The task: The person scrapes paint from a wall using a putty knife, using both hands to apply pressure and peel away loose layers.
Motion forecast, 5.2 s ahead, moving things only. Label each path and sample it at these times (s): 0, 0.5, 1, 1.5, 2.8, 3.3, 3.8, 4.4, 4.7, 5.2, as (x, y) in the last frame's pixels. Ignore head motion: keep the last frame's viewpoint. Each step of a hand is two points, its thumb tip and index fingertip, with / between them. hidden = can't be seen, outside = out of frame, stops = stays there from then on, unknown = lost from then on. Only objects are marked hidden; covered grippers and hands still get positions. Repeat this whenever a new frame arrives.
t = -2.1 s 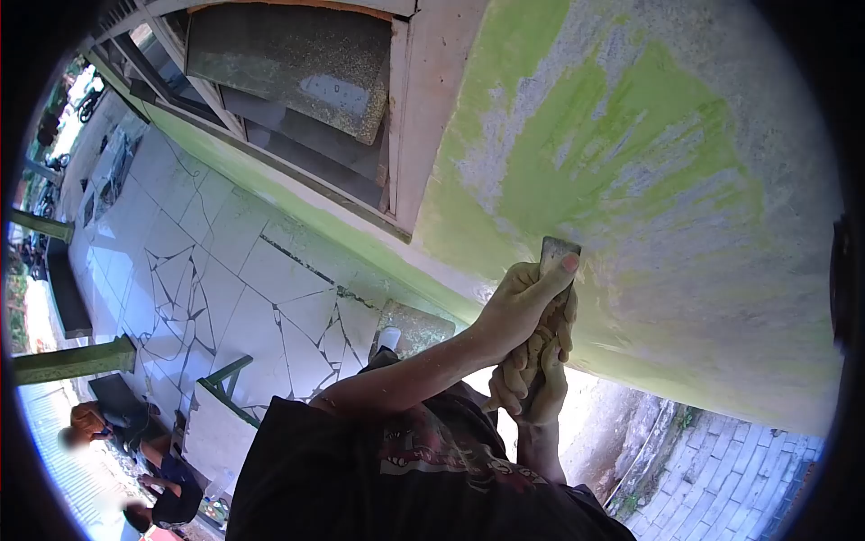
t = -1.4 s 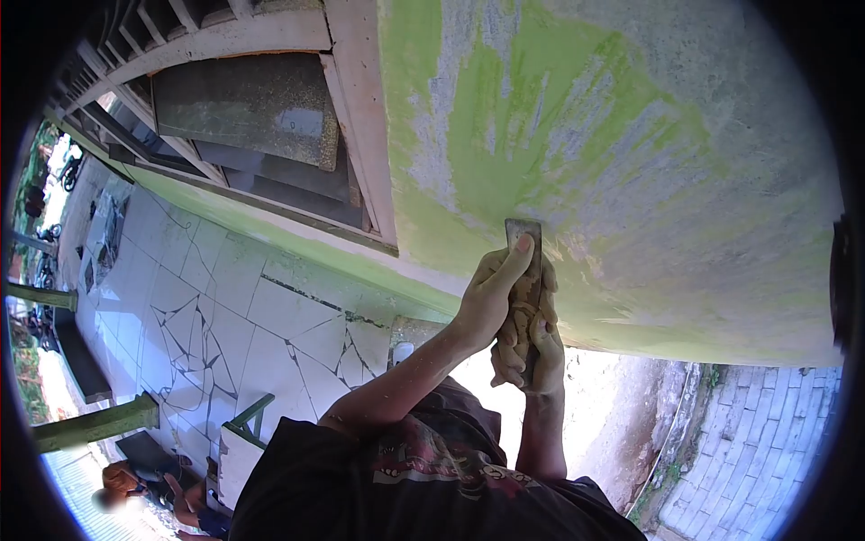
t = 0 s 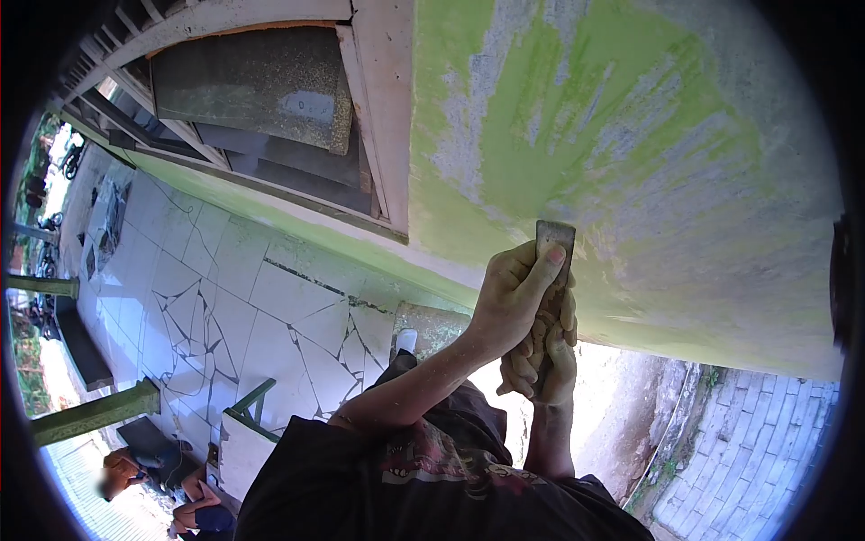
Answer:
metal putty knife: (549, 298) (545, 298) (541, 286) (541, 283) (536, 284) (544, 284) (548, 283) (551, 278) (559, 278) (560, 283)
left hand: (561, 245)/(566, 282) (555, 243)/(561, 281) (555, 228)/(561, 272) (557, 229)/(563, 265) (554, 224)/(556, 269) (568, 216)/(571, 267) (574, 209)/(574, 264) (586, 216)/(579, 266) (590, 207)/(587, 259) (588, 210)/(586, 267)
right hand: (565, 328)/(529, 300) (555, 328)/(520, 337) (561, 319)/(513, 342) (558, 306)/(514, 328) (549, 313)/(501, 330) (563, 311)/(508, 335) (570, 305)/(516, 327) (571, 306)/(517, 327) stops

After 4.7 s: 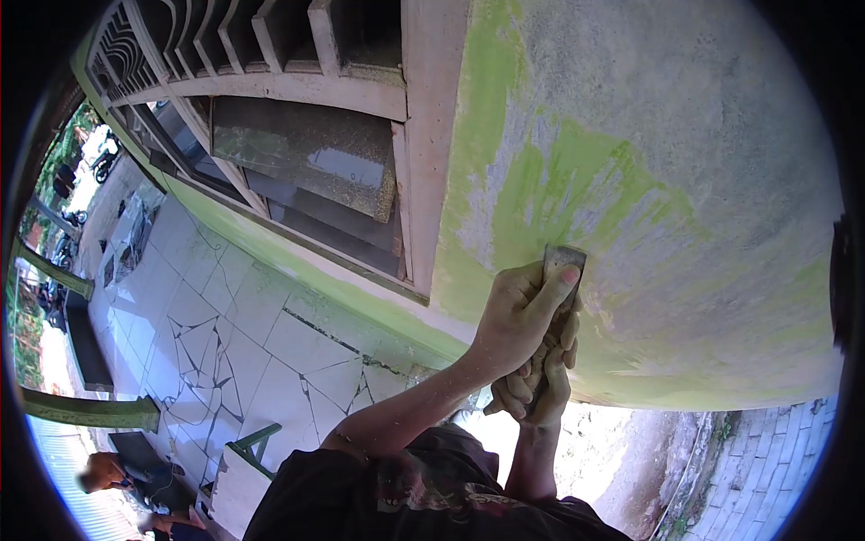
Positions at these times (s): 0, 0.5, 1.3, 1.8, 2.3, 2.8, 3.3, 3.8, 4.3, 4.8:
metal putty knife: (551, 325) (552, 328) (549, 322) (546, 317) (541, 315) (545, 305) (544, 323) (547, 310) (557, 313) (559, 319)
left hand: (571, 268)/(572, 308) (570, 270)/(571, 314) (574, 255)/(571, 305) (573, 258)/(569, 308) (568, 259)/(566, 306) (573, 242)/(573, 297) (574, 261)/(573, 309) (584, 254)/(574, 305) (587, 252)/(580, 302) (594, 252)/(590, 303)
right hand: (568, 346)/(524, 369) (567, 351)/(519, 369) (562, 355)/(527, 341) (564, 350)/(507, 356) (556, 347)/(504, 364) (555, 347)/(502, 352) (559, 353)/(509, 366) (565, 346)/(509, 361) (573, 343)/(517, 365) (574, 347)/(522, 367)

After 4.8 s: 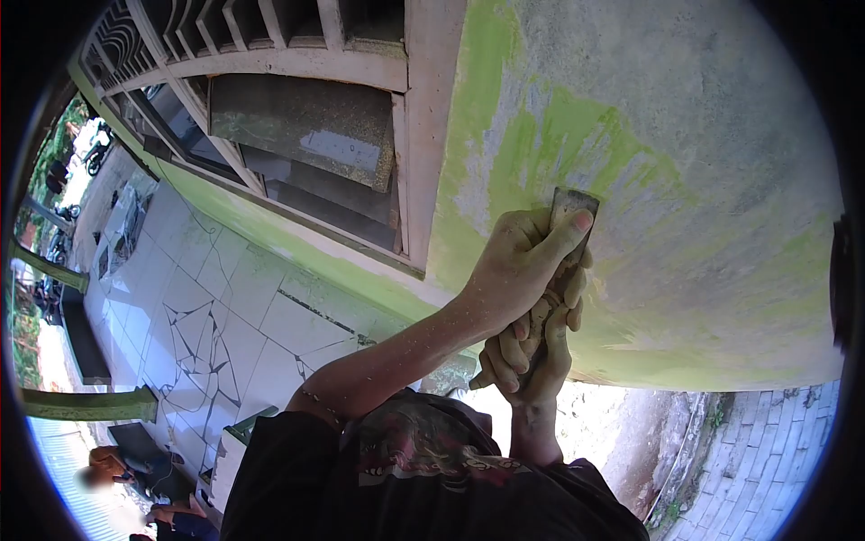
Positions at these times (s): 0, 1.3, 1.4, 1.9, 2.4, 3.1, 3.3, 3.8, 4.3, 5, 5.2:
metal putty knife: (557, 276) (547, 275) (558, 262) (556, 269) (564, 255) (568, 241) (566, 251) (577, 244) (583, 221) (560, 249) (550, 264)
left hand: (589, 209)/(586, 260) (581, 202)/(580, 262) (588, 194)/(589, 254) (591, 199)/(586, 259) (606, 179)/(603, 246) (616, 157)/(614, 227) (618, 163)/(613, 233) (623, 153)/(622, 230) (629, 131)/(625, 208) (602, 164)/(601, 235) (589, 187)/(585, 249)
right hand: (572, 306)/(522, 325) (563, 303)/(506, 322) (569, 292)/(518, 310) (579, 299)/(521, 324) (584, 293)/(526, 320) (581, 281)/(523, 303) (586, 285)/(523, 314) (590, 287)/(531, 311) (600, 259)/(537, 287) (573, 274)/(522, 296) (566, 292)/(513, 316)

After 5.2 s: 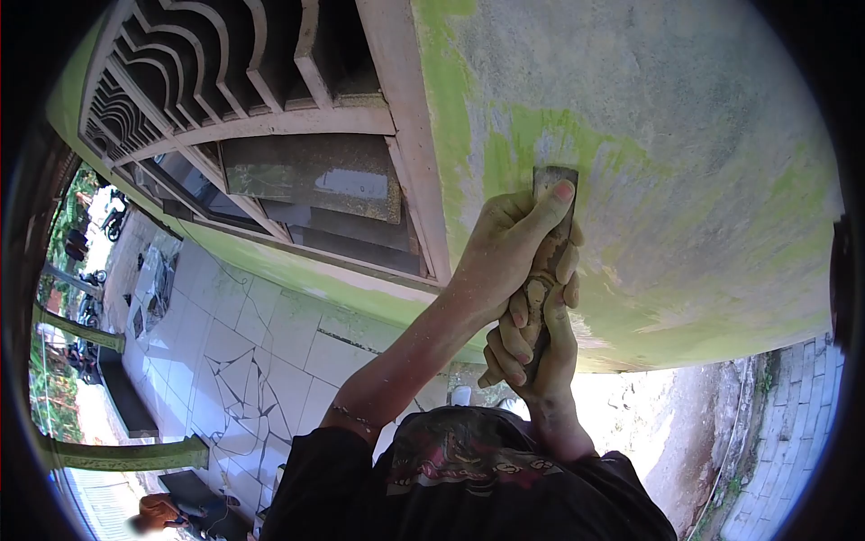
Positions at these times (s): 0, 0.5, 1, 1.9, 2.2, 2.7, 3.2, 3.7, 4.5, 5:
metal putty knife: (545, 261) (544, 238) (541, 235) (548, 253) (541, 259) (539, 241) (540, 245) (534, 247) (526, 258) (527, 258)
left hand: (562, 185)/(573, 241) (568, 139)/(578, 210) (565, 145)/(576, 213) (566, 162)/(578, 225) (559, 170)/(574, 232) (554, 153)/(574, 218) (555, 160)/(575, 220) (553, 161)/(569, 225) (545, 162)/(561, 224) (537, 170)/(556, 228)
right hand: (566, 283)/(522, 313) (572, 258)/(518, 292) (569, 256)/(513, 292) (571, 269)/(527, 303) (560, 282)/(520, 311) (569, 271)/(514, 308) (572, 267)/(517, 302) (553, 275)/(510, 308) stops

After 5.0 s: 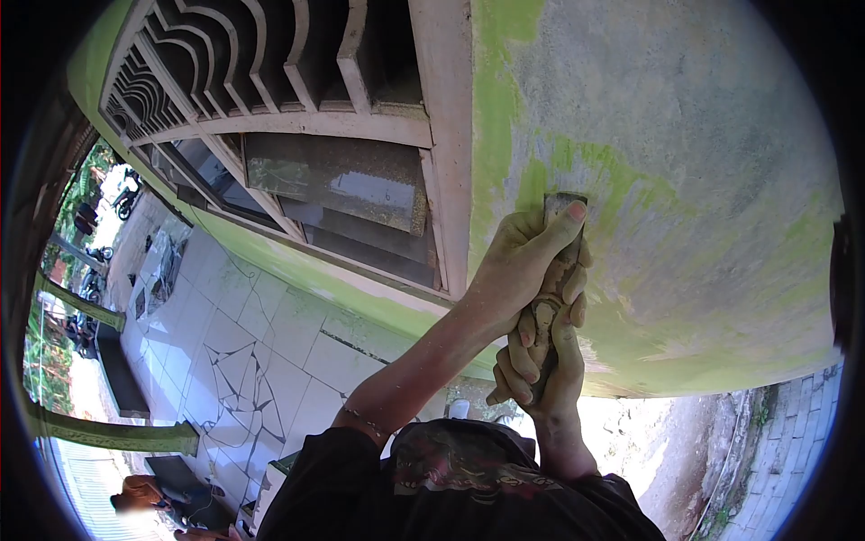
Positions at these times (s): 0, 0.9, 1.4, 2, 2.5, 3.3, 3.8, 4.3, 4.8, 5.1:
metal putty knife: (553, 283) (556, 257) (554, 269) (540, 297) (536, 292) (538, 295) (539, 296) (546, 274) (543, 289) (540, 294)
left hand: (572, 199)/(584, 256) (576, 178)/(590, 241) (549, 226)/(576, 247) (539, 258)/(540, 281) (538, 247)/(535, 272) (541, 249)/(536, 280) (548, 247)/(537, 281) (557, 218)/(548, 256) (553, 230)/(548, 265) (551, 232)/(547, 269)
right hand: (576, 304)/(529, 335) (572, 288)/(526, 310) (580, 294)/(528, 323) (557, 322)/(513, 318) (554, 315)/(517, 302) (562, 314)/(512, 340) (567, 317)/(517, 344) (568, 306)/(516, 332) (567, 313)/(512, 326) (563, 317)/(512, 338)

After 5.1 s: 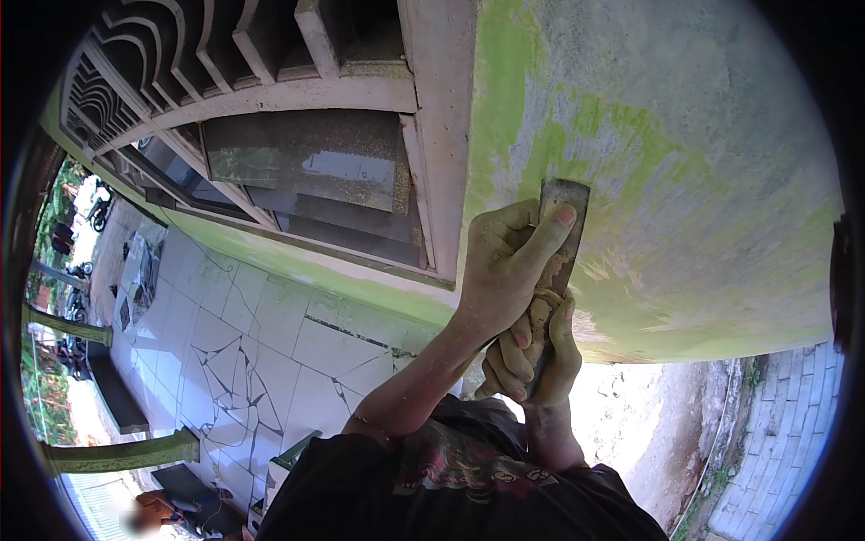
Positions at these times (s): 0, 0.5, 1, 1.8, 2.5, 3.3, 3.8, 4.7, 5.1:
metal putty knife: (551, 277) (553, 284) (558, 284) (566, 285) (568, 277) (571, 272) (575, 263) (566, 265) (568, 267)
left hand: (561, 206)/(557, 249) (565, 221)/(562, 258) (569, 217)/(561, 256) (580, 218)/(577, 257) (578, 211)/(581, 252) (585, 205)/(572, 253) (591, 188)/(581, 237) (580, 181)/(569, 232) (579, 188)/(569, 248)
right hand: (577, 302)/(521, 329) (577, 304)/(531, 338) (578, 299)/(533, 323) (594, 299)/(540, 329) (591, 303)/(539, 332) (602, 296)/(543, 337) (606, 284)/(548, 318) (599, 281)/(542, 319) (596, 288)/(541, 331)

